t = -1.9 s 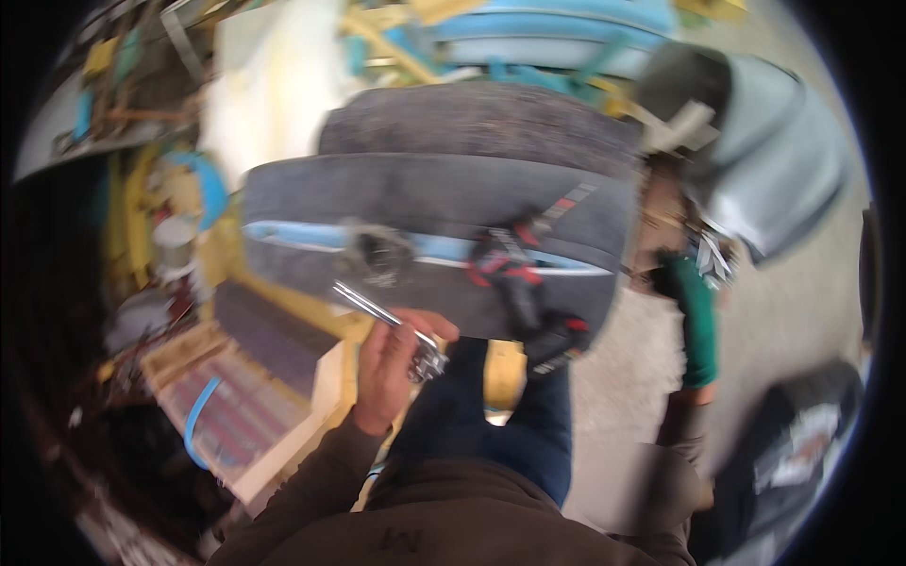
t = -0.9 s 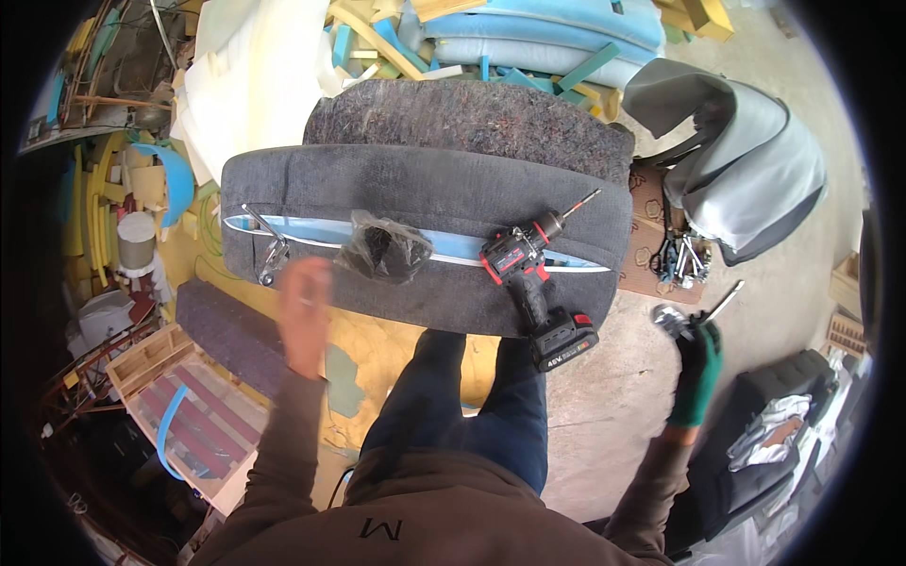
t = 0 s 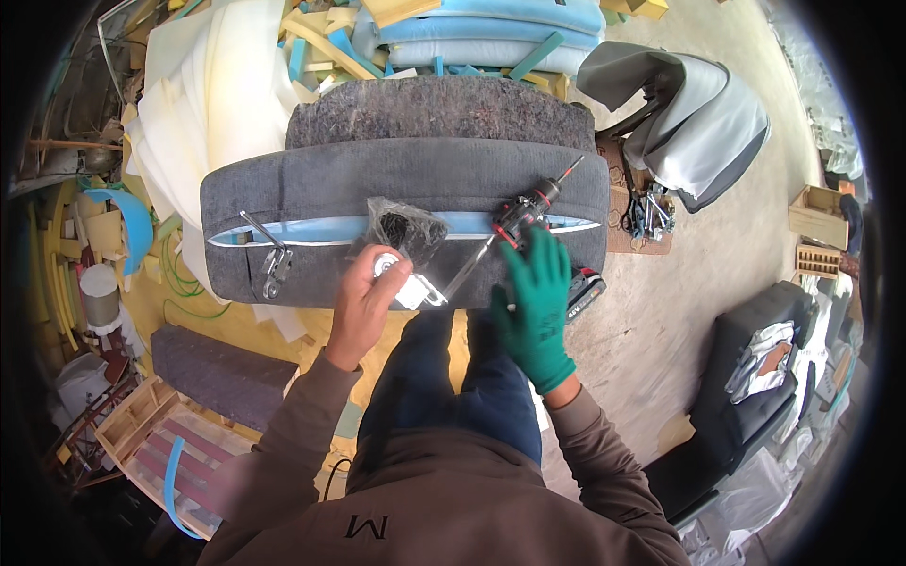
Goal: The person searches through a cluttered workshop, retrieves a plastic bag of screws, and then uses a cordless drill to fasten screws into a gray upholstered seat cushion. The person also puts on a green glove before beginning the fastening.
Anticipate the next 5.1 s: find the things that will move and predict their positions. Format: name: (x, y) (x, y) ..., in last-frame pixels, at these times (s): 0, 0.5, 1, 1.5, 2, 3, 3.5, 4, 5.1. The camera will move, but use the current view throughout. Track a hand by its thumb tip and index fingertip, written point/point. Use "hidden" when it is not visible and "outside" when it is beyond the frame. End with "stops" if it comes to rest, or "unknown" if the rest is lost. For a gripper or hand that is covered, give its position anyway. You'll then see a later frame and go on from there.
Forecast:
chrome headrest hinge bracket: (420, 290) (462, 305) (455, 299) (446, 316) (447, 307) (396, 281) (349, 311) (344, 310) (533, 279)
red and black cordless drill: (525, 221) (525, 221) (525, 221) (527, 224) (533, 227) (441, 173) (354, 189) (363, 189) (363, 189)
clear plastic bag of black screws: (406, 232) (406, 232) (406, 232) (406, 232) (406, 232) (411, 234) (380, 254) (376, 243) (376, 243)
left hand: (403, 266)/(402, 268) (463, 316)/(442, 252) (422, 270)/(446, 267) (445, 281)/(448, 276) (464, 282)/(452, 275) (389, 238)/(367, 230) (346, 271)/(329, 268) (350, 280)/(341, 281) (516, 245)/(506, 233)
right hand: (498, 293)/(504, 248) (471, 353)/(464, 356) (482, 382)/(474, 371) (533, 274)/(547, 241) (536, 265)/(557, 223) (464, 204)/(465, 159) (393, 206)/(373, 168) (407, 197)/(410, 152) (560, 288)/(546, 293)

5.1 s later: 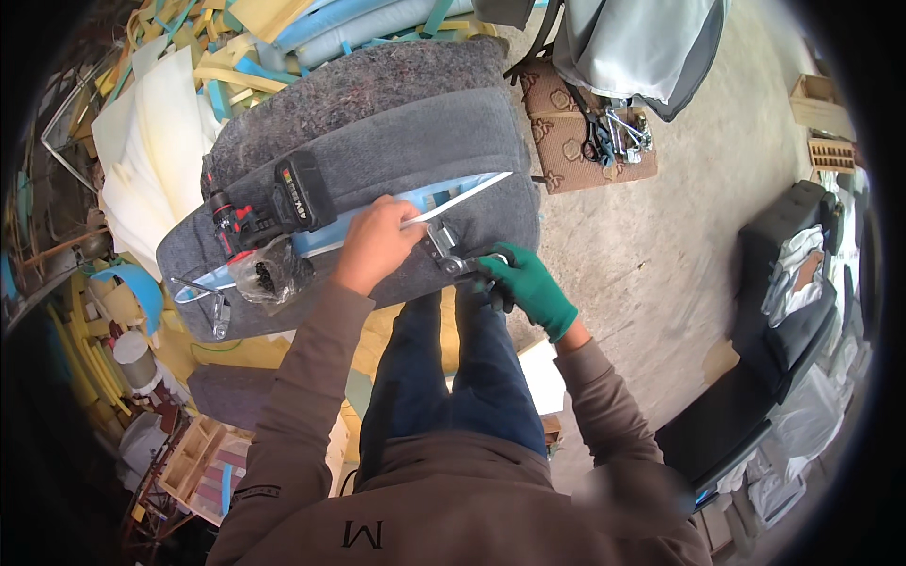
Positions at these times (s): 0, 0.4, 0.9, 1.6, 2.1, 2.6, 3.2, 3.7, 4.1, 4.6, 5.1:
chrome headrest hinge bracket: (450, 258) (457, 258) (457, 254) (465, 250) (468, 254) (468, 260) (460, 247) (461, 248) (461, 246) (459, 253) (457, 280)
left hand: (421, 225)/(410, 214) (428, 225)/(421, 232) (446, 232)/(422, 237) (453, 239)/(441, 230) (444, 212)/(438, 213) (453, 204)/(448, 205) (433, 243)/(429, 219) (436, 244)/(440, 219) (437, 243)/(442, 219) (434, 242)/(439, 219) (400, 269)/(393, 246)
right hand: (484, 261)/(473, 269) (491, 256)/(481, 263) (485, 264)/(483, 262) (487, 261)/(488, 258) (476, 278)/(484, 264) (472, 282)/(481, 262) (466, 273)/(477, 255) (464, 273)/(477, 253) (466, 270)/(477, 255) (466, 289)/(480, 264) (460, 274)/(469, 235)

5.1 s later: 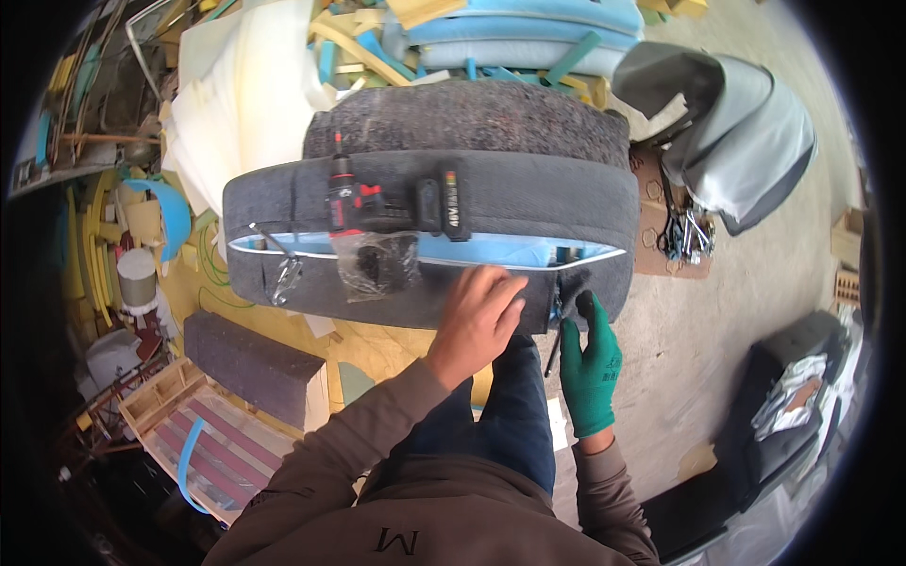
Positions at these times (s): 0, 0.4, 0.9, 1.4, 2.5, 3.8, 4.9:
red and black cordless drill: (371, 202) (363, 206) (373, 164) (724, 323) (655, 419) (644, 393) (622, 366)
small black screw: hidden hidden hidden hidden (585, 325) (596, 277) (580, 266)
left hand: (515, 304)/(520, 281) (369, 286)/(369, 272) (379, 266)/(377, 261) (391, 275)/(388, 267) (578, 323)/(578, 323) (544, 321)/(561, 266) (557, 317)/(569, 284)
right hand: (563, 324)/(582, 293) (403, 223)/(391, 176) (419, 191)/(402, 135) (727, 317)/(704, 268) (625, 463)/(631, 415) (612, 419)/(612, 397) (591, 392)/(602, 361)

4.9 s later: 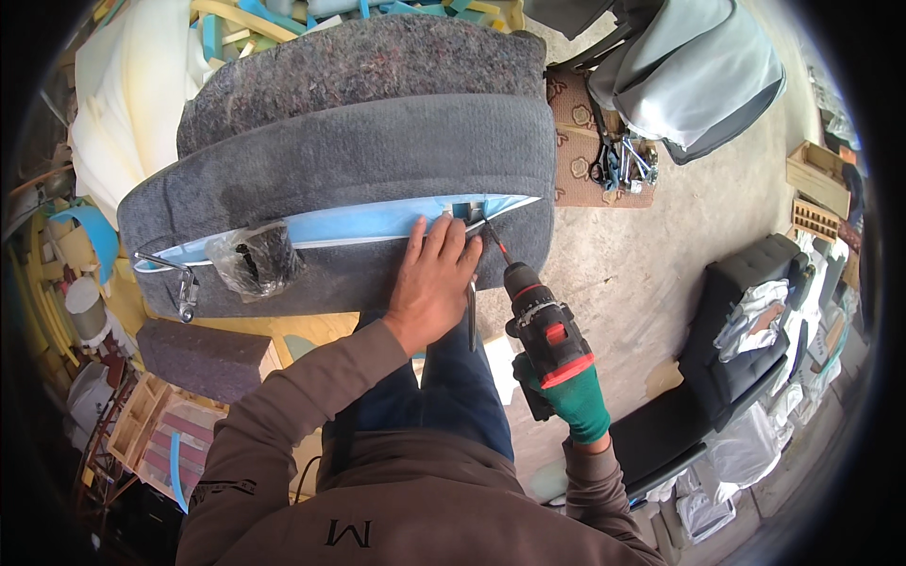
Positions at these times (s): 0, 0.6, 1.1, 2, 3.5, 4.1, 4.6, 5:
red and black cordless drill: (548, 337) (561, 336) (557, 323) (554, 322) (545, 326) (569, 341) (567, 335) (567, 333)
left hand: (469, 278)/(478, 240) (458, 281)/(465, 270) (465, 280)/(465, 268) (461, 281)/(465, 269) (457, 279)/(467, 265) (430, 252)/(431, 235) (433, 220)/(435, 217) (437, 219)/(435, 217)
right hand: (514, 368)/(525, 329) (536, 368)/(533, 327) (539, 361)/(530, 317) (535, 362)/(532, 317) (527, 367)/(535, 309) (540, 370)/(543, 336) (533, 377)/(535, 344) (532, 374)/(533, 345)

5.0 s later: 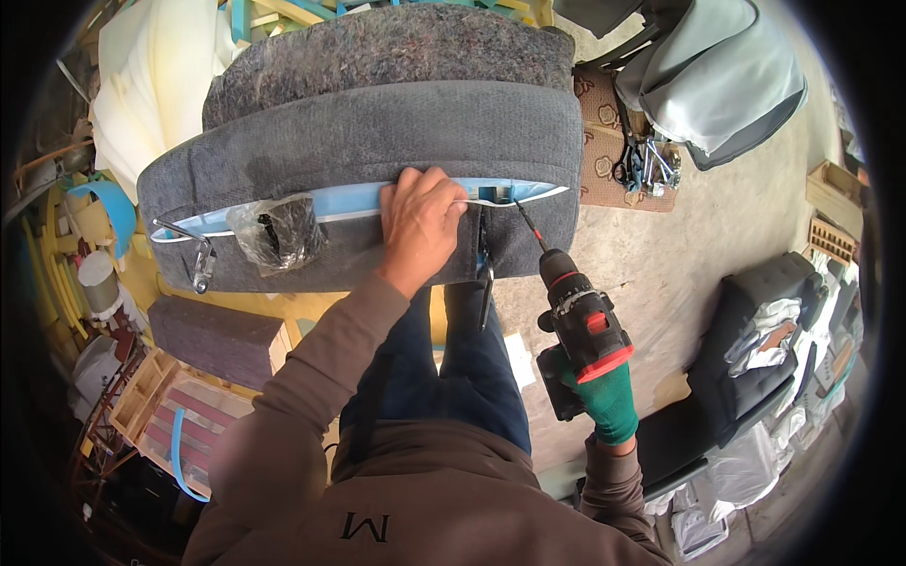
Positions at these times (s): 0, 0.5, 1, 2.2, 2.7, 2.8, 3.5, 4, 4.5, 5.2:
red and black cordless drill: (585, 325) (580, 328) (575, 317) (580, 315) (567, 313) (567, 312) stops
left hand: (462, 203)/(460, 201) (460, 222)/(465, 206) (491, 275)/(502, 237) (484, 271)/(487, 264) (484, 267)/(485, 263) (482, 266)/(484, 263) (491, 270)/(489, 262) stops
right hand: (547, 365)/(550, 336) (542, 363)/(553, 319) (541, 352)/(551, 310) (550, 355)/(549, 314) (542, 345)/(542, 306) (543, 346)/(542, 308) (540, 348)/(555, 295) stops

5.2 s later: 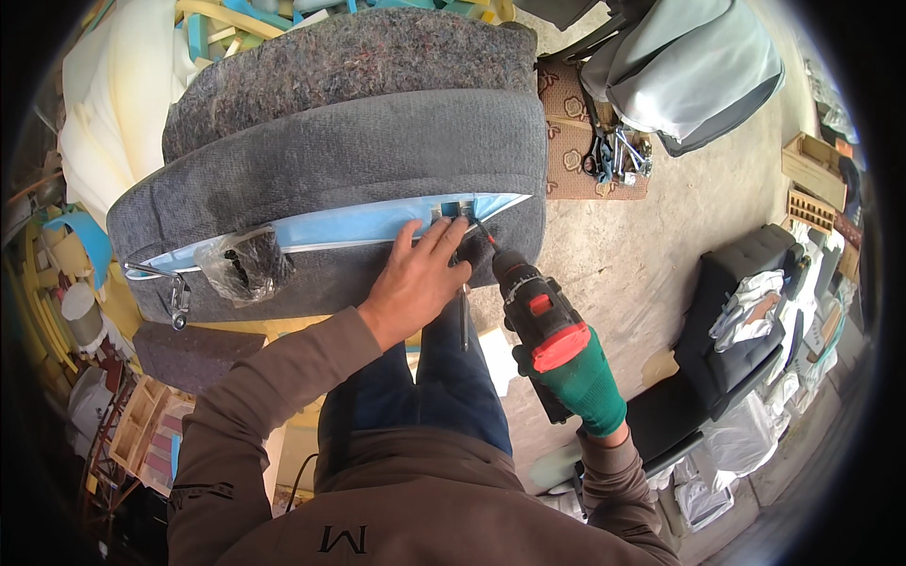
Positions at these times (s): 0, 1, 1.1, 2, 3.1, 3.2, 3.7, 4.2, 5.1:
red and black cordless drill: (539, 314) (531, 311) (529, 311) (524, 314) (524, 314) (524, 314) (526, 313) (527, 310) (539, 294)

